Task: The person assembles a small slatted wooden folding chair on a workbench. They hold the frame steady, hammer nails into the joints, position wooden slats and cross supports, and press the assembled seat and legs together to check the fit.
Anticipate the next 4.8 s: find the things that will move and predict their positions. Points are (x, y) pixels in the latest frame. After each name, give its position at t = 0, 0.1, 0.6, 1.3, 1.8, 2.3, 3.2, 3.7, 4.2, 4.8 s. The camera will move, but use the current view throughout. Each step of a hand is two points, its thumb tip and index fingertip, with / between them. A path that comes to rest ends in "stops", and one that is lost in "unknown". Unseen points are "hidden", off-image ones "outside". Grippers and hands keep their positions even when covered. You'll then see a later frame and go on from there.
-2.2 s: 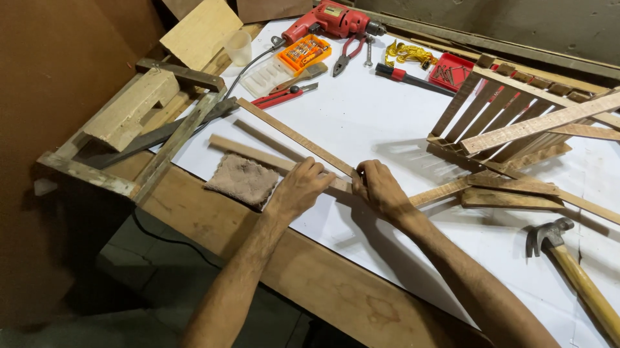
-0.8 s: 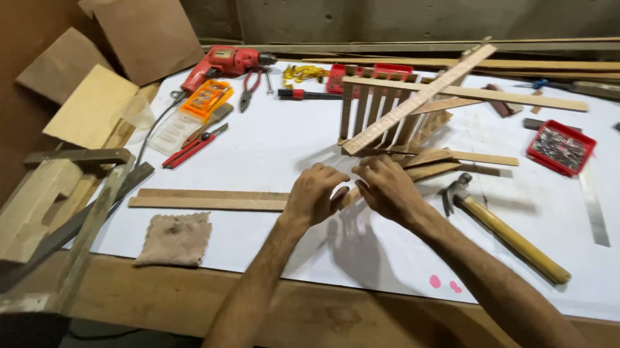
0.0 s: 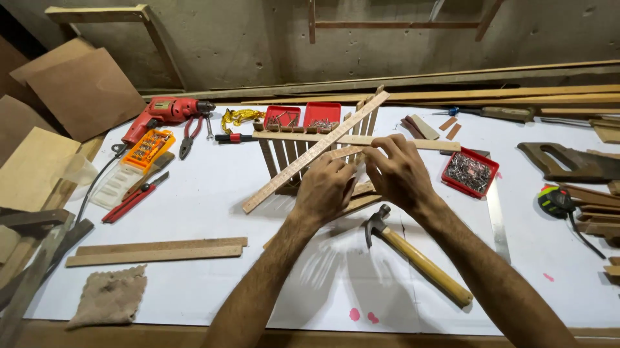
slatted wooden folding chair: (315, 155) (315, 155) (309, 161) (264, 146) (239, 163) (246, 159) (238, 155) (230, 161) (231, 162) (248, 155)
left hand: (354, 179)/(347, 172) (352, 167)/(345, 163) (322, 159)/(304, 170) (242, 197)/(242, 195) (217, 207)/(217, 208) (212, 203)/(214, 202) (208, 200)/(206, 200) (212, 208)/(208, 205) (202, 209)/(205, 206) (221, 197)/(222, 200)
right hand: (368, 161)/(367, 151) (366, 148)/(370, 135) (357, 158)/(356, 156) (289, 190)/(287, 185) (259, 203)/(254, 196) (262, 206)/(257, 189) (265, 199)/(261, 191) (262, 198)/(256, 188) (259, 204)/(255, 193) (271, 195)/(270, 190)

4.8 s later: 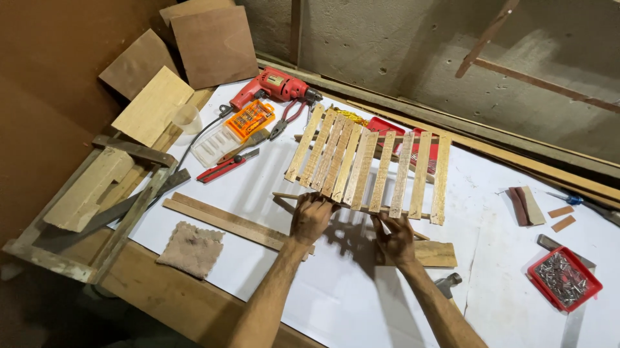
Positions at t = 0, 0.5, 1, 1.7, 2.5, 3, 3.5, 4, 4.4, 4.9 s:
slatted wooden folding chair: (363, 169) (362, 169) (347, 159) (354, 160) (350, 155) (351, 157) (347, 153) stops
flat wooden block: (426, 254) (426, 254) (426, 254) (426, 254) (426, 254) (426, 254) (459, 276) (490, 292) (496, 260) (551, 284)
black and red brush: hidden hidden hidden hidden hidden hidden (415, 208) (531, 269) (538, 264) (561, 303)
left hand: (331, 204)/(330, 206) (327, 205)/(328, 207) (317, 198)/(315, 198) (375, 237)/(369, 228) (388, 224)/(390, 209) (400, 215)/(397, 198) (437, 245)/(436, 229) (470, 290)/(465, 263) (500, 260)/(481, 235) (571, 294)/(547, 263)
right hand: (375, 219)/(376, 215) (378, 225)/(373, 220) (362, 214)/(357, 209) (395, 226)/(397, 214) (403, 200)/(400, 180) (387, 185)/(386, 180) (441, 228)/(437, 218) (545, 318)/(547, 309) (546, 311)/(546, 301) (572, 335)/(575, 327)

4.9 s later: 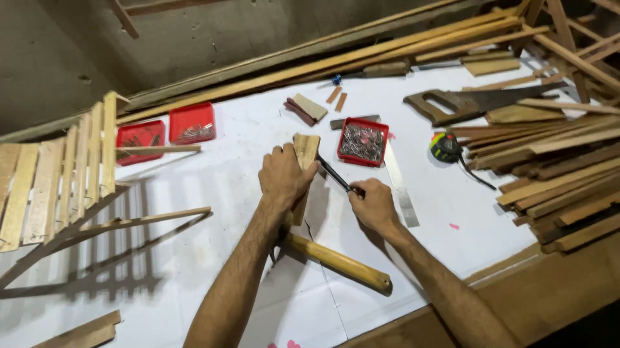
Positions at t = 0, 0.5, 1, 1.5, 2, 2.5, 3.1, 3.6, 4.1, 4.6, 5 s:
flat wooden block: (304, 169) (400, 162) (510, 125) (496, 120) stops
black and red brush: (334, 175) (326, 169) (326, 169) (326, 169) (326, 169) (326, 169) (326, 169) (312, 177) (345, 167) (386, 116) (389, 120)
red tray full of nails: (363, 142) (363, 142) (363, 142) (353, 146) (363, 148) (282, 128) (255, 117) (238, 118) stops
metal try square: (395, 179) (395, 179) (395, 179) (395, 179) (395, 179) (395, 179) (395, 179) (395, 179) (395, 179) (395, 179) (378, 159)
left hand: (318, 165)/(291, 154) (417, 150)/(385, 135) (471, 153)/(457, 141) (407, 145)/(395, 140) (343, 151)/(339, 148) (258, 134)/(254, 130) (239, 130)/(230, 122) (300, 240)/(298, 208) (292, 247)/(299, 240) (346, 181)/(344, 169) (346, 162)/(348, 159)
right hand: (352, 193)/(352, 185) (406, 182)/(398, 185) (504, 125)/(498, 134) (460, 127)/(467, 124) (386, 151)/(384, 149) (300, 122)/(301, 123) (268, 114)/(273, 112) (324, 194)/(332, 182) (351, 193)/(356, 187) (392, 135)/(400, 136) (380, 159)/(395, 162)

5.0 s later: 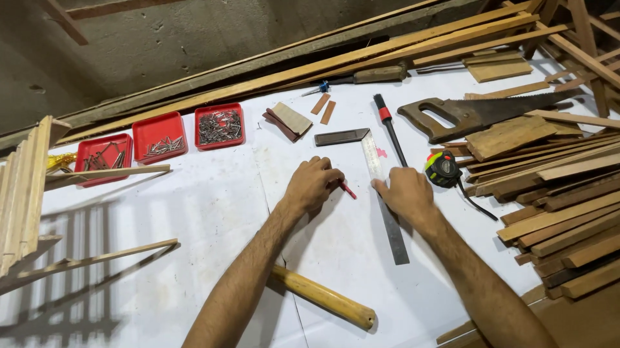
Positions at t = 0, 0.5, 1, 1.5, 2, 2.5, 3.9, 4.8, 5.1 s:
claw hammer: (312, 292) (312, 292) (312, 292) (290, 288) (308, 188) (322, 175) stops
red pencil: (346, 189) (343, 169) (344, 156) (338, 148) stops
metal try square: (376, 174) (370, 139) (366, 124) (366, 137) stops
left hand: (337, 183)/(340, 180) (337, 162)/(345, 158) (336, 158)/(340, 149) (271, 242)/(271, 235) (265, 229)/(263, 216) (305, 216)/(305, 203) (526, 221)/(520, 216) (488, 163)/(492, 152) (501, 160)/(504, 153)
right hand: (375, 180)/(393, 184) (373, 164)/(386, 166) (352, 159)/(364, 154) (287, 320)/(297, 289) (304, 203)/(319, 198) (320, 192)/(341, 181) (554, 220)/(568, 205) (530, 169)/(526, 150) (547, 149)/(542, 144)

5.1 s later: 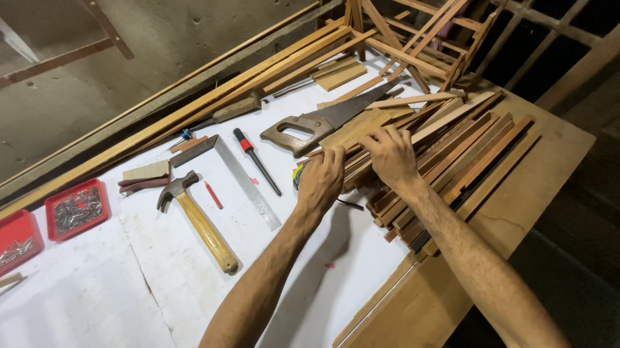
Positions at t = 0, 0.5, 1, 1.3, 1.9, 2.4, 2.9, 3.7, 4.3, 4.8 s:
thin wooden slat: (363, 150) (264, 221) (214, 319) outside outside outside stops
folded sandpaper: (145, 177) (145, 177) (145, 177) (145, 177) (145, 177) (145, 177) (145, 177) (152, 179) (145, 195) (174, 303)
left hand: (336, 164)/(336, 157) (222, 266)/(219, 255) outside outside outside outside (169, 303)/(167, 295) (137, 210)/(128, 197) (113, 226)/(85, 198) outside/(120, 347)
right hand: (367, 142)/(363, 139) (260, 234)/(261, 223) outside outside outside outside (203, 265)/(200, 254) (137, 207)/(138, 192) (117, 207)/(112, 206) outside

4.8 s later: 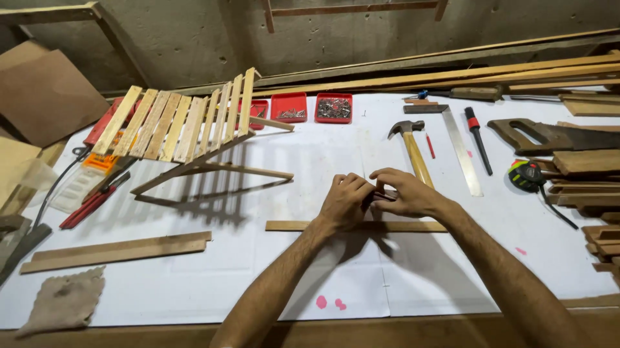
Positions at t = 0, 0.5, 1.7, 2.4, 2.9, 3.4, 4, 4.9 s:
thin wooden slat: (360, 226) (356, 225) (364, 222) (361, 226) (364, 226) (362, 224) (363, 224) (332, 220)
folded sandpaper: (379, 195) (377, 215) (406, 218) (425, 220) (438, 221) (446, 219) (451, 219) (378, 209)
left hand: (368, 200)/(372, 190) (343, 231)/(344, 225) (362, 228)/(354, 226) (386, 224)/(379, 227) (387, 225)/(383, 223) (412, 227)/(410, 223) (417, 225)/(415, 222) (353, 221)/(354, 220)
right hand: (374, 205)/(376, 187) (379, 239)/(369, 221) (404, 235)/(397, 225) (419, 238)/(413, 228) (432, 238)/(427, 229) (439, 237)/(432, 229) (451, 234)/(442, 224) (376, 230)/(369, 220)

